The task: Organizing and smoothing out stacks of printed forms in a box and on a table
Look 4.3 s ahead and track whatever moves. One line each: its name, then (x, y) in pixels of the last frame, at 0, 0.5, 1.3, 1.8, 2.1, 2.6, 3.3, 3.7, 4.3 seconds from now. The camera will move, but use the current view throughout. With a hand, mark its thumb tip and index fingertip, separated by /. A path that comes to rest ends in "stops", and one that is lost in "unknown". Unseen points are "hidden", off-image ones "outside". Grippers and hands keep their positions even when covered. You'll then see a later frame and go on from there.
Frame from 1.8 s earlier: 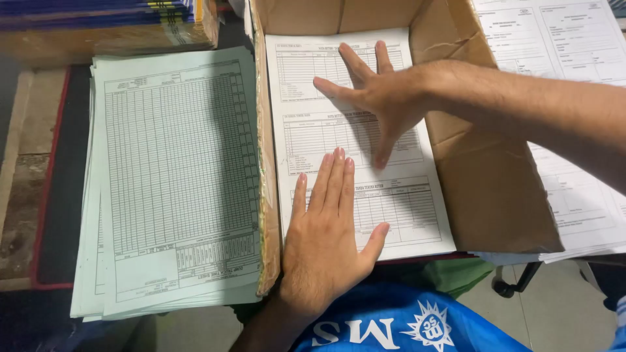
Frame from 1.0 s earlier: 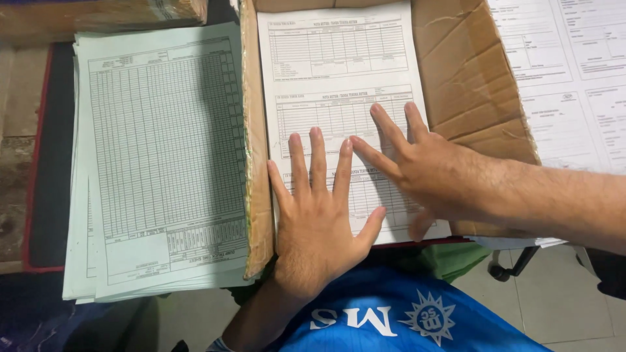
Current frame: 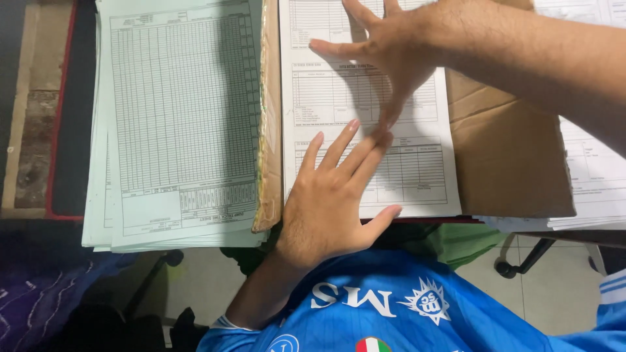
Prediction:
pale green grid time sheet: (184, 112) (184, 112) (184, 112) (175, 118) (174, 122) (129, 139) (366, 112) (386, 125) (358, 102)
left hand: (399, 209)/(389, 139) (407, 210)/(361, 117) outside/(274, 350) (245, 233)/(229, 212) (253, 238)/(229, 214) (138, 231)/(115, 238) (367, 291)/(376, 277) (386, 253)/(387, 244) (357, 219)/(364, 211)
right hand: (389, 140)/(314, 43) (421, 195)/(382, 126) (415, 223)/(408, 161) (416, 211)/(410, 163) (417, 211)/(413, 161) (414, 206)/(411, 158) (454, 246)/(431, 203) (502, 222)/(435, 196) (415, 242)/(399, 190)

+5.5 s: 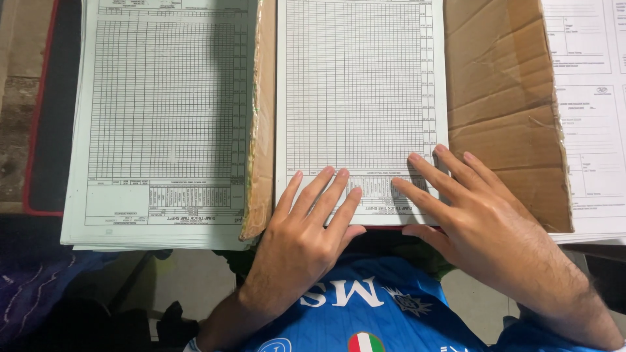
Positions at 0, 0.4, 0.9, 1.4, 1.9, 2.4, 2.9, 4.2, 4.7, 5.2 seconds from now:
left hand: (365, 226)/(359, 189) (365, 225)/(359, 190) (364, 226)/(360, 189) (381, 236)/(352, 182) (382, 236)/(348, 176) (360, 208)/(355, 181) (354, 193)/(355, 171) (371, 195)/(369, 147) (295, 203)/(263, 128) (264, 201)/(251, 196)
right hand: (407, 232)/(397, 181) (409, 231)/(398, 182) (402, 236)/(398, 178) (389, 237)/(387, 179) (379, 230)/(378, 173) (368, 206)/(361, 154) (364, 189)/(349, 138) (390, 187)/(392, 149) (505, 163)/(517, 84) (511, 201)/(519, 117)

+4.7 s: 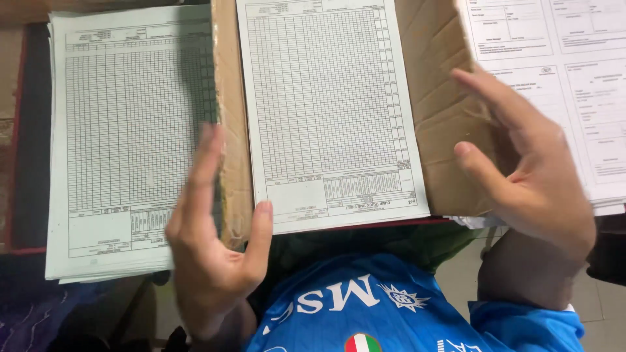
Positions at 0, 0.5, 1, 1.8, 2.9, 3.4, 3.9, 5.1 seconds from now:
white four-panel form: (561, 61) (561, 61) (561, 61) (561, 61) (561, 61) (551, 85) (525, 114) (326, 106)
left hand: (267, 208)/(224, 140) (235, 210)/(218, 205) (338, 210)/(336, 197) (343, 177)/(335, 121) (356, 183)/(333, 121) (356, 185)/(332, 122) (363, 187)/(335, 124) (329, 233)/(334, 223)
right hand: (461, 147)/(459, 72) (469, 182)/(465, 102) (367, 192)/(340, 174) (355, 214)/(351, 174) (509, 187)/(532, 134) (586, 160)/(617, 124) (552, 208)/(580, 199) (355, 218)/(348, 207)

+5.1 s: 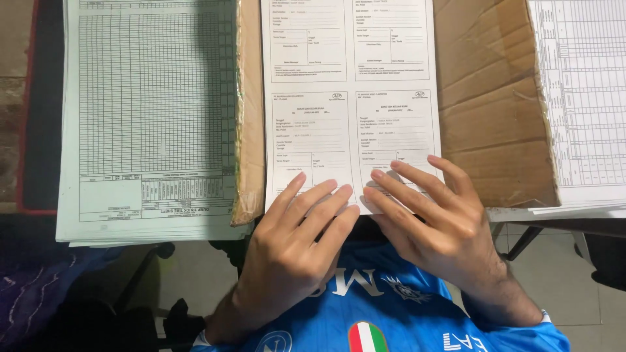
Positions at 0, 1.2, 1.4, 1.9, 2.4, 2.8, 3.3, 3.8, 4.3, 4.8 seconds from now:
pale green grid time sheet: (156, 102) (156, 102) (156, 102) (156, 102) (156, 102) (156, 102) (156, 102) (101, 153) (329, 125) (352, 104)
left hand: (348, 217)/(353, 208) (345, 205)/(348, 190) (346, 206)/(348, 190) (345, 204)/(344, 192) (347, 216)/(346, 194) (253, 277)/(265, 263) (221, 212)/(173, 167) (102, 217)/(60, 213) (393, 241)/(401, 228) (403, 205)/(415, 185)
right hand: (373, 205)/(367, 193) (366, 203)/(365, 185) (365, 204)/(366, 184) (362, 211)/(366, 188) (347, 175)/(342, 152) (344, 176)/(347, 156) (337, 191)/(333, 134) (345, 191)/(346, 155) (456, 217)/(486, 209) (442, 208)/(447, 228)

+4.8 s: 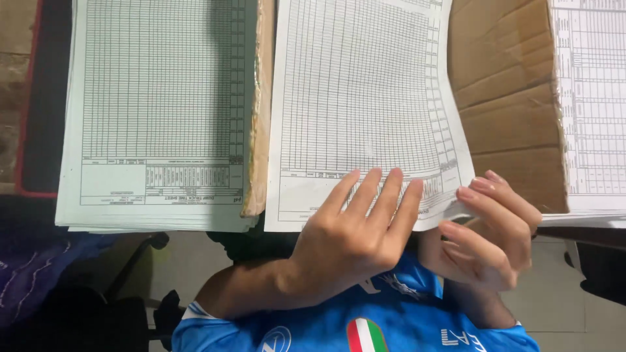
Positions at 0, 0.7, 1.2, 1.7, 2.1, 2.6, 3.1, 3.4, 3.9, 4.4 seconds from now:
pale green grid time sheet: (360, 100) (361, 91) (362, 83) (362, 84) (362, 85) (363, 85) (363, 85) (364, 86) (366, 74) (366, 74)
left hand: (406, 204)/(419, 185) (406, 233)/(393, 151) (407, 218)/(394, 141) (401, 217)/(395, 140) (400, 217)/(397, 138) (399, 217)/(371, 155) (369, 189)/(369, 162) (357, 169)/(367, 140) (356, 169)/(362, 113) (367, 172)/(380, 112)
right hand: (445, 208)/(449, 229) (434, 226)/(435, 207) (417, 204)/(415, 195) (405, 199)/(405, 188) (400, 197)/(400, 184) (406, 200)/(405, 190) (373, 175)/(370, 132) (371, 173)/(366, 126) (361, 181)/(368, 119) (429, 242)/(420, 210)

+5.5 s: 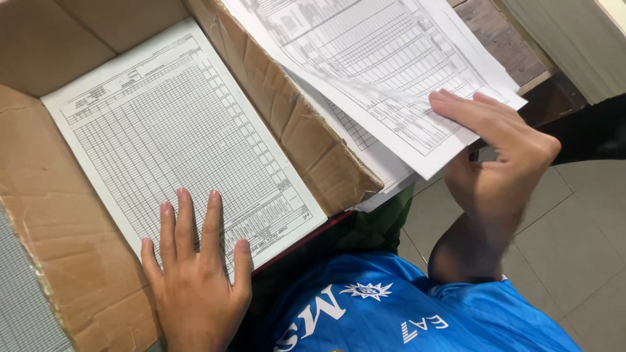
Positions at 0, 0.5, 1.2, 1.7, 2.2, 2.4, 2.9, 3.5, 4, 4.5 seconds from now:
white form with dense table: (367, 49) (380, 134) (268, 113) (245, 114) (246, 112) (246, 114) (246, 112) (247, 109) stops
left hand: (244, 243)/(216, 194) (256, 262)/(213, 245) (279, 278)/(280, 265) (287, 256)/(285, 234) (291, 244)/(279, 231) (288, 243)/(278, 230) (303, 238)/(281, 230) (306, 229)/(290, 215) (300, 228)/(291, 226) (307, 227)/(293, 219)
right hand: (428, 130)/(444, 101) (393, 247)/(401, 215) (325, 205)/(309, 209) (306, 231)/(292, 212) (314, 226)/(296, 198) (314, 225)/(296, 198) (314, 227)/(297, 197) (289, 211)/(265, 178) (269, 205)/(253, 168) (270, 201)/(241, 164)

